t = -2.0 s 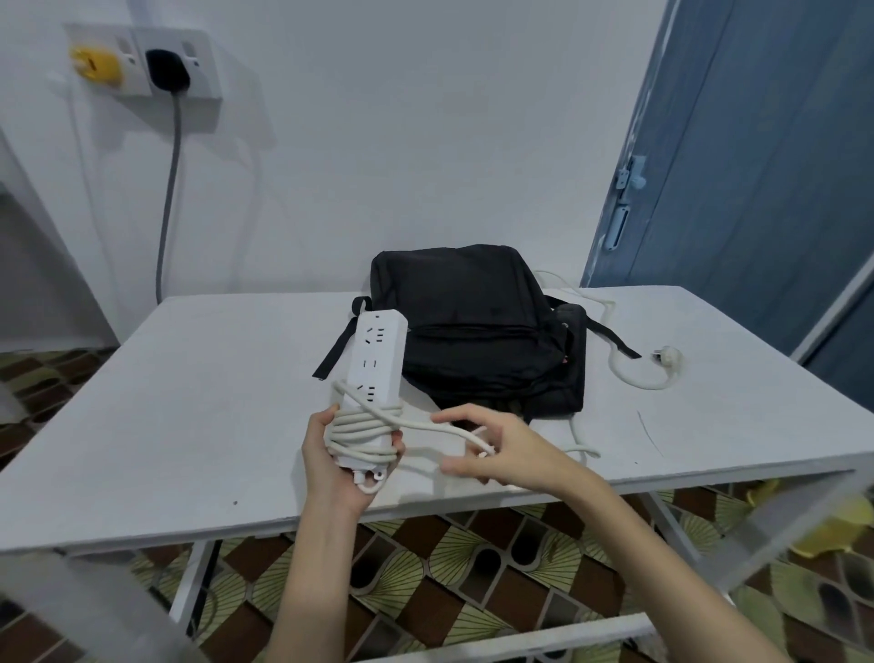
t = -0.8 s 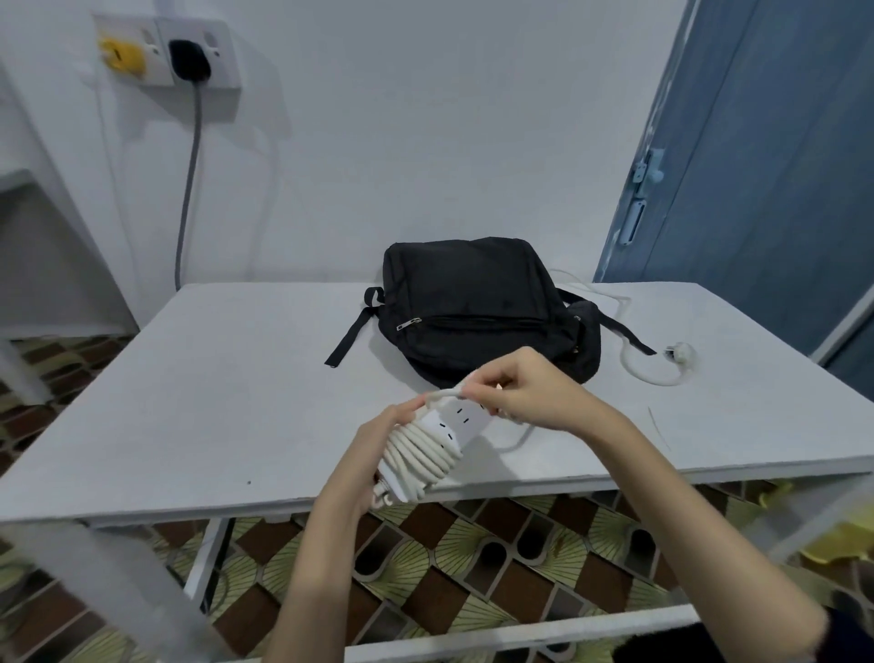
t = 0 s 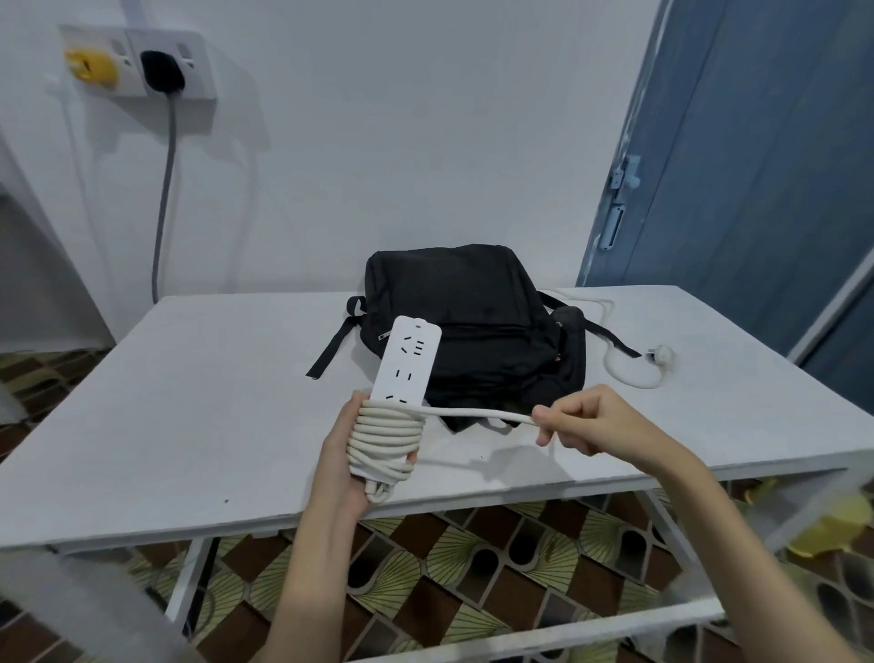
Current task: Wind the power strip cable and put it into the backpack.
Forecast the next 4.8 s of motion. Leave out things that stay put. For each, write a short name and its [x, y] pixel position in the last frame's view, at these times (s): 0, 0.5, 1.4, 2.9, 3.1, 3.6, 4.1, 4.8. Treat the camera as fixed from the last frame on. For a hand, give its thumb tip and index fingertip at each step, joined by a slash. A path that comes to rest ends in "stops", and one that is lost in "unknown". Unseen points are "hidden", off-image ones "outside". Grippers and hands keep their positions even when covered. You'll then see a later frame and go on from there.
white power strip with cable: [395, 403] [387, 403] [416, 425] [416, 452] [408, 430] [400, 416] [407, 404] [491, 489]
left hand: [368, 391]/[400, 407] [364, 410]/[393, 423] [390, 407]/[402, 399] [410, 426]/[418, 405] [393, 412]/[399, 401] [377, 400]/[394, 399] [387, 386]/[417, 392] [497, 452]/[493, 451]
right hand: [534, 410]/[540, 448] [528, 420]/[539, 443] [463, 374]/[487, 438] [400, 418]/[403, 424] [416, 411]/[431, 425] [506, 395]/[522, 430] [550, 412]/[564, 445] [480, 397]/[504, 412]

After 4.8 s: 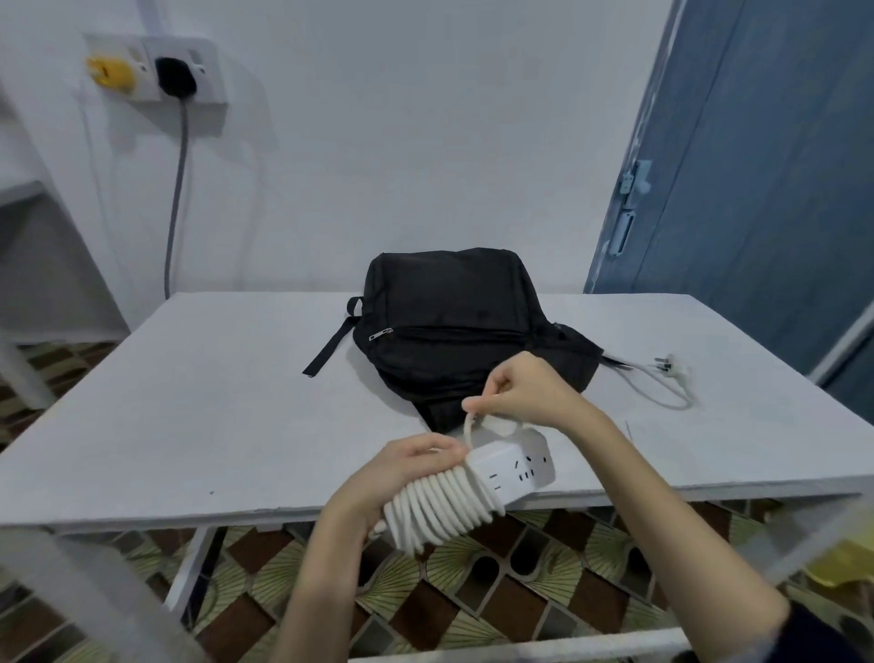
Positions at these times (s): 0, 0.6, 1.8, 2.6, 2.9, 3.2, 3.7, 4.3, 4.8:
white power strip with cable: [464, 493] [471, 457] [518, 443] [490, 343] [484, 332] [538, 346] [562, 314] [536, 315] [544, 342]
left hand: [470, 457]/[470, 456] [459, 434]/[466, 416] [497, 420]/[512, 430] [474, 317]/[509, 331] [469, 306]/[500, 319] [543, 317]/[552, 325] [550, 296]/[544, 291] [522, 297]/[534, 304] [535, 317]/[555, 322]
right hand: [460, 401]/[484, 416] [484, 438]/[487, 451] [653, 422]/[667, 421] [592, 349]/[605, 364] [604, 323]/[635, 344] [578, 304]/[604, 314] [592, 292]/[583, 298] [610, 312]/[614, 336] [592, 322]/[614, 321]

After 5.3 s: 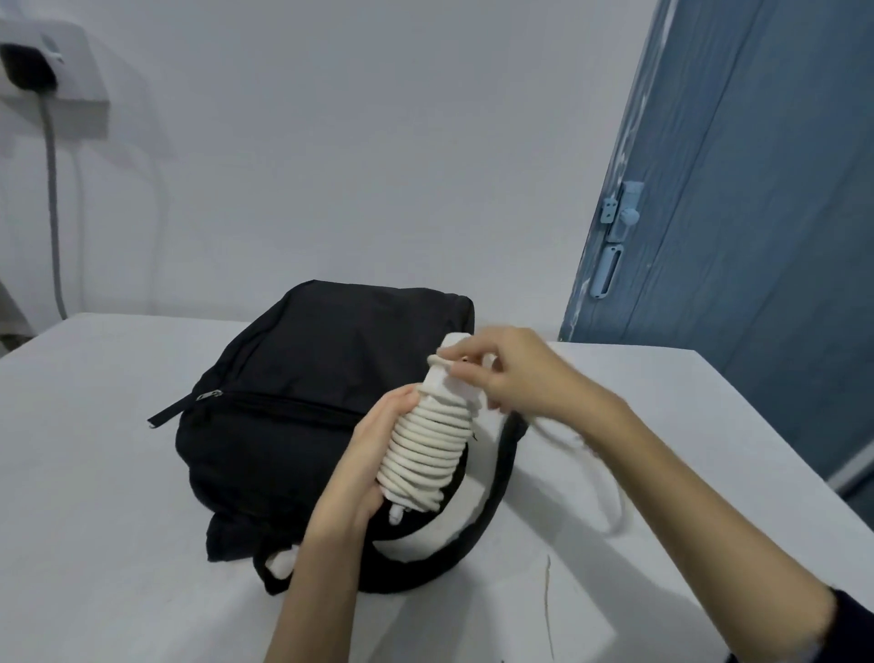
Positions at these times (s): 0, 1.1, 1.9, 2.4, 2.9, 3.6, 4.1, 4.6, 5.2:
white power strip with cable: [433, 427] [396, 405] [430, 413] [436, 424] [426, 430] [453, 433] [453, 446] [453, 442] [439, 440]
left hand: [419, 393]/[436, 397] [379, 374]/[409, 395] [422, 377]/[451, 396] [414, 389]/[461, 405] [404, 374]/[448, 397] [433, 377]/[477, 400] [442, 392]/[462, 371] [452, 408]/[429, 345] [454, 410]/[443, 348]
right hand: [443, 362]/[432, 357] [542, 374]/[544, 401] [439, 336]/[425, 323] [446, 370]/[419, 361] [443, 392]/[485, 369] [450, 374]/[456, 360] [468, 376]/[461, 377] [449, 350]/[442, 374] [451, 358]/[430, 375]

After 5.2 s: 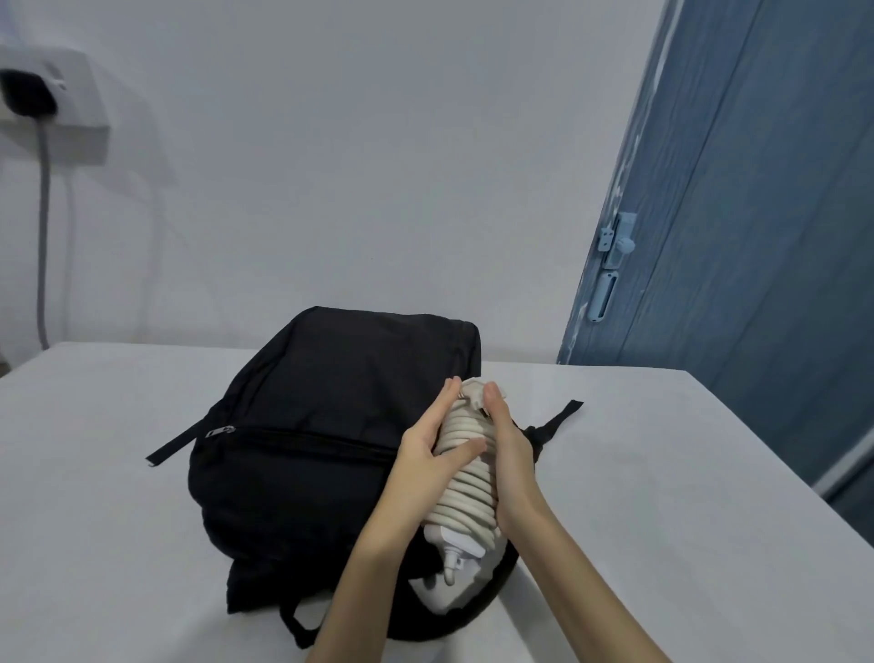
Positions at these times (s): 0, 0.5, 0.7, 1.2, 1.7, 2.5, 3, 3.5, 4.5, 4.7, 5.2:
white power strip with cable: [467, 473] [473, 460] [476, 466] [471, 489] [511, 544] [403, 351] [363, 352] [453, 355] hidden hidden hidden
black backpack: [336, 442] [341, 448] [334, 451] [350, 445] [369, 449] [368, 384] [376, 378] [373, 370] [398, 439] [400, 440] [403, 448]
left hand: [482, 443]/[466, 379] [292, 527]/[327, 462] [249, 558]/[265, 540] [304, 470]/[299, 380] [331, 297]/[318, 288] [327, 248]/[329, 237] [335, 246]/[335, 233] [323, 250]/[329, 240] [376, 516]/[363, 435] [388, 527]/[401, 480] [474, 533]/[470, 490]
right hand: [477, 389]/[453, 406] [502, 375]/[456, 398] [514, 381]/[456, 407] [526, 403]/[456, 413] [523, 422]/[474, 472] [352, 318]/[362, 336] [358, 307]/[345, 328] [387, 351]/[400, 361] [505, 418]/[495, 417] [524, 428]/[527, 444] [522, 561]/[532, 567]

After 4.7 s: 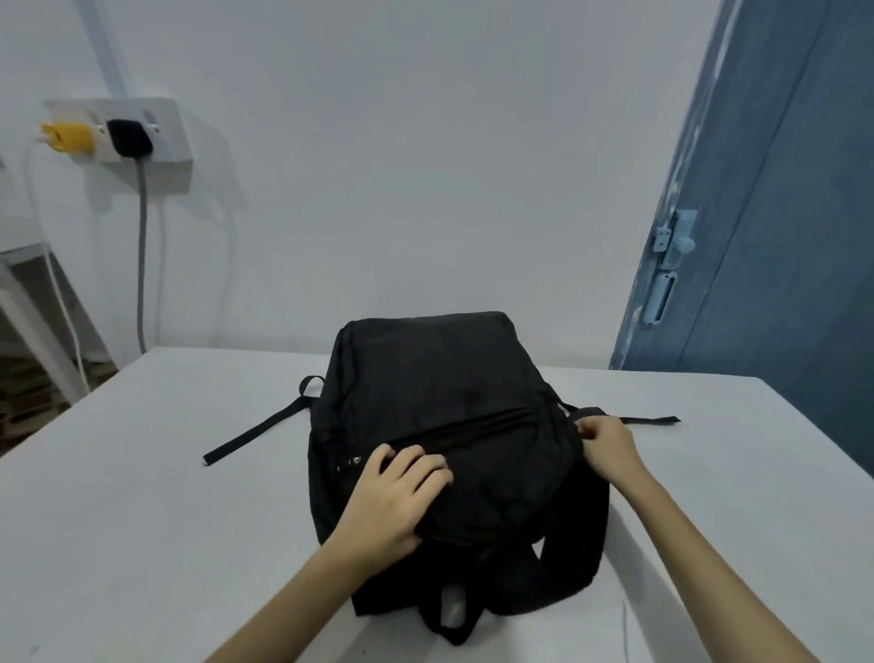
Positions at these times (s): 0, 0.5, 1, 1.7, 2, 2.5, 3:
black backpack: [447, 444] [451, 455] [459, 458] [451, 448] [436, 446] [422, 452] [420, 433]
left hand: [434, 528]/[446, 483] [516, 541]/[512, 498] [528, 515]/[517, 511] [364, 506]/[369, 511] [368, 513]/[354, 522] [301, 421]/[295, 424] [325, 410]/[334, 412]
right hand: [572, 436]/[574, 453] [565, 572]/[576, 579] [551, 508]/[528, 462] [496, 512]/[497, 504] [382, 545]/[383, 521] [399, 594]/[392, 580] [525, 411]/[521, 422]

